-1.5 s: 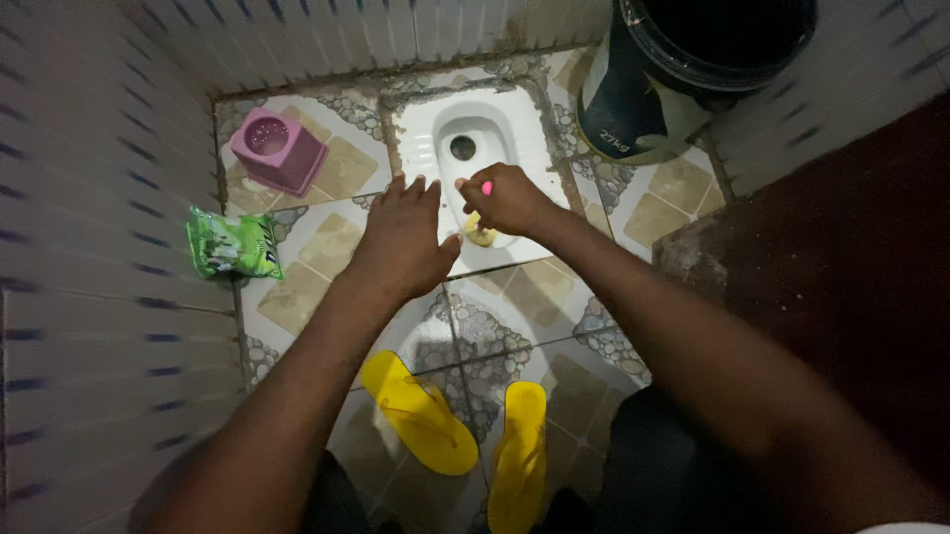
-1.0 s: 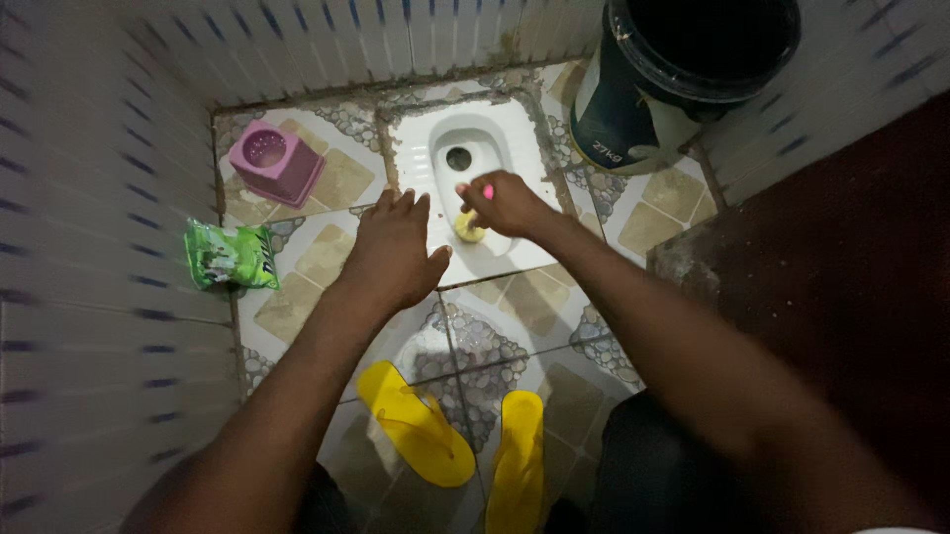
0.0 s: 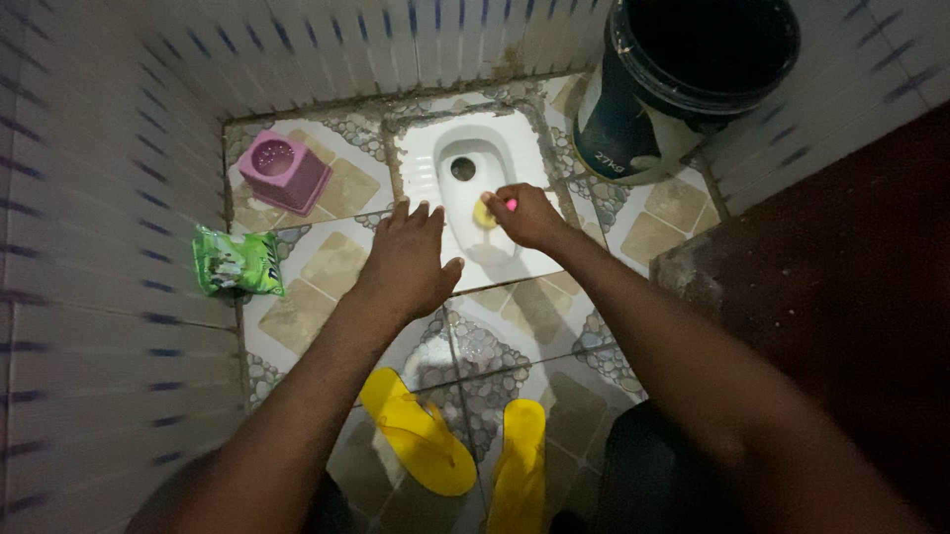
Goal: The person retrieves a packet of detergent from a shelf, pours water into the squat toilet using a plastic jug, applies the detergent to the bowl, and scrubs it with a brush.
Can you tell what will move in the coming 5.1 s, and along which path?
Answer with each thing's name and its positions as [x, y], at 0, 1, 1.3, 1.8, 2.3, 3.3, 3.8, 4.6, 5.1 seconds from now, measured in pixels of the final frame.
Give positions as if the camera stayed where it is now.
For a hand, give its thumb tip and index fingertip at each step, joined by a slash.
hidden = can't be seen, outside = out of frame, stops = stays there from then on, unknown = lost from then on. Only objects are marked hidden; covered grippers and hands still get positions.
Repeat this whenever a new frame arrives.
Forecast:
toilet brush with yellow bristles and pink handle tip: [491, 212] [485, 238] [488, 241] [478, 241] [477, 227] [487, 208] [485, 226] [485, 205] [475, 223]
right hand: [481, 198]/[494, 216] [465, 204]/[481, 226] [465, 204]/[484, 225] [458, 218]/[476, 235] [463, 216]/[481, 229] [487, 192]/[490, 209] [469, 197]/[479, 215] [464, 217]/[484, 226] [463, 206]/[482, 222]

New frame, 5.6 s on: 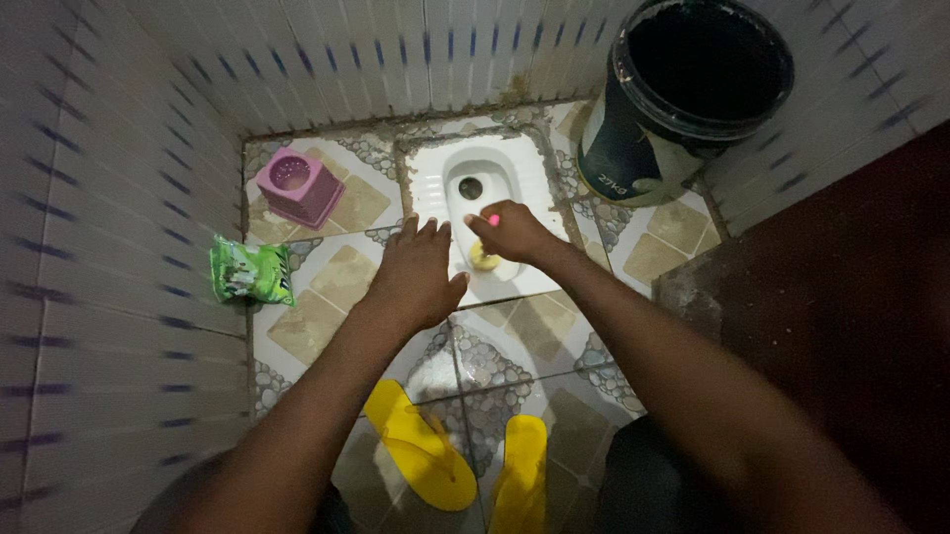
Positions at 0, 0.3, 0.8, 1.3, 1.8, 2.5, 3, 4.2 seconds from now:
toilet brush with yellow bristles and pink handle tip: [485, 248] [491, 227] [486, 241] [477, 250] [474, 243] [484, 236] [478, 247] [492, 232]

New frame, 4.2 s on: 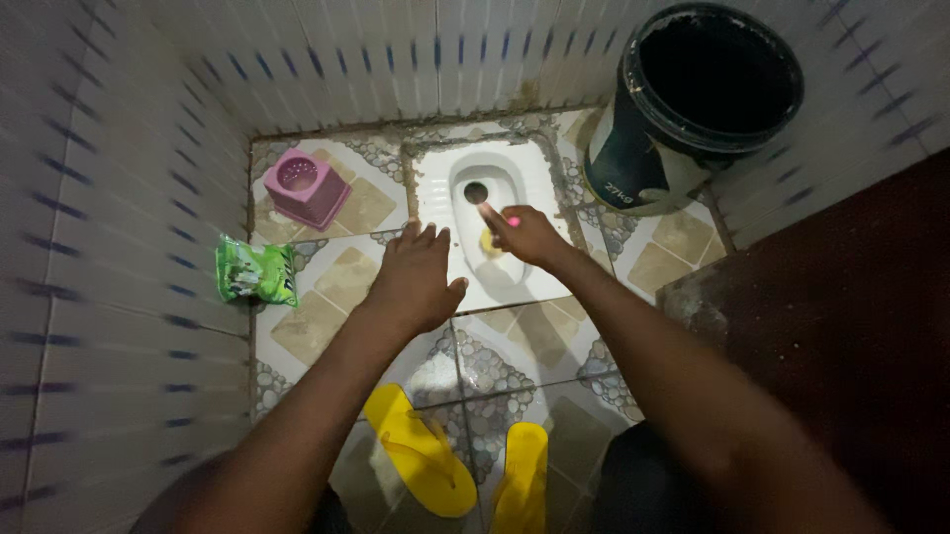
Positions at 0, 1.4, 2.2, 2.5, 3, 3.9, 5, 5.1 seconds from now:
left hand: [461, 285]/[441, 230] [458, 285]/[439, 231] [459, 287]/[439, 233] [458, 288]/[437, 234] [459, 291]/[439, 237] [488, 285]/[471, 228] [453, 285]/[425, 221] [445, 271]/[418, 209]
right hand: [486, 215]/[497, 237] [477, 226]/[485, 252] [480, 225]/[486, 250] [490, 226]/[493, 249] [508, 211]/[500, 233] [496, 203]/[499, 225] [479, 201]/[482, 221] [478, 198]/[480, 222]

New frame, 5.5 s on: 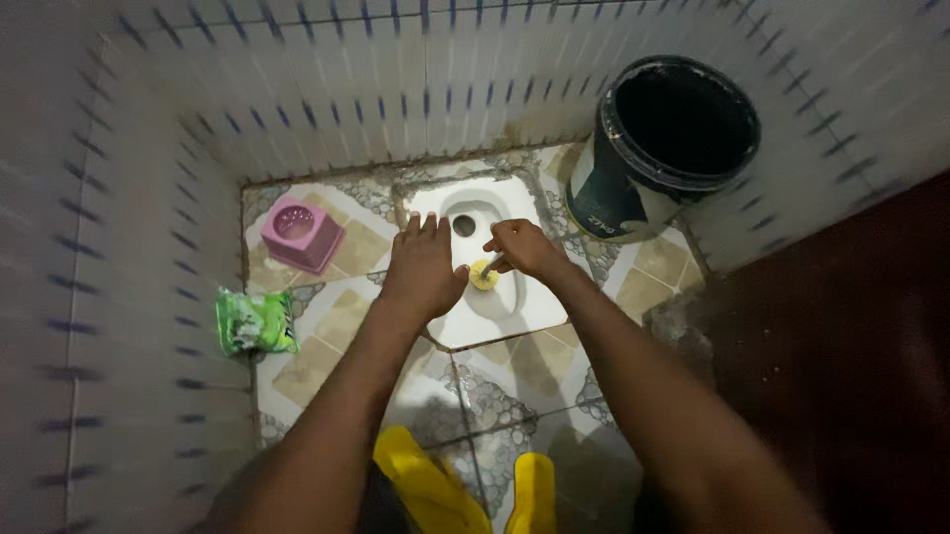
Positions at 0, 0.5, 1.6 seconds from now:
toilet brush with yellow bristles and pink handle tip: [487, 270] [481, 228] [503, 232]
left hand: [464, 272]/[440, 219] [439, 264]/[419, 215] [470, 271]/[452, 223]
right hand: [495, 226]/[492, 239] [482, 197]/[486, 214] [506, 234]/[508, 239]

